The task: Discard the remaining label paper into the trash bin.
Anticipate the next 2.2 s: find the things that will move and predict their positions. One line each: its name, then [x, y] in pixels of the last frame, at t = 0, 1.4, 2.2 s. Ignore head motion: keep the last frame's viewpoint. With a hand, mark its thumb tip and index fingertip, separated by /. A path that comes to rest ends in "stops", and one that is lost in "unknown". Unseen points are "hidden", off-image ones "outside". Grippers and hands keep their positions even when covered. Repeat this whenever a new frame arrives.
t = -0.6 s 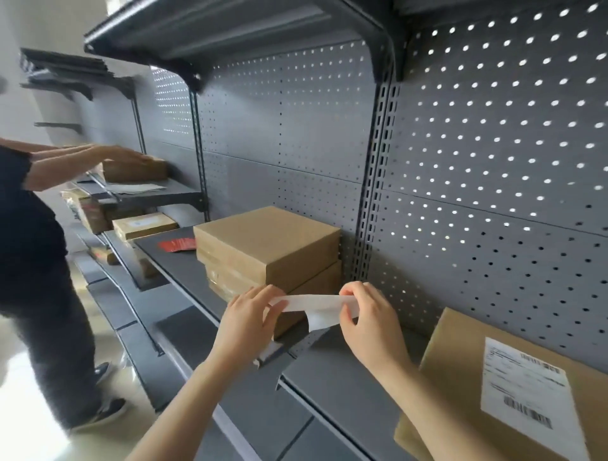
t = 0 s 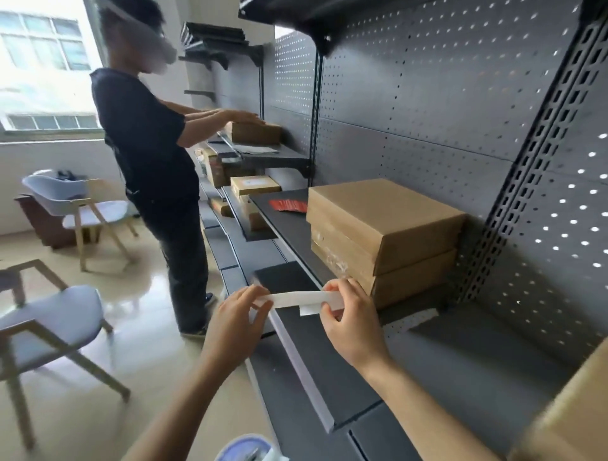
white label backing paper: [302, 300] [245, 434] [246, 451]
left hand: [269, 303]/[268, 294] [223, 440]/[224, 431] [219, 456]/[221, 450]
right hand: [319, 301]/[322, 289] [267, 423]/[263, 421] [254, 442]/[257, 437]

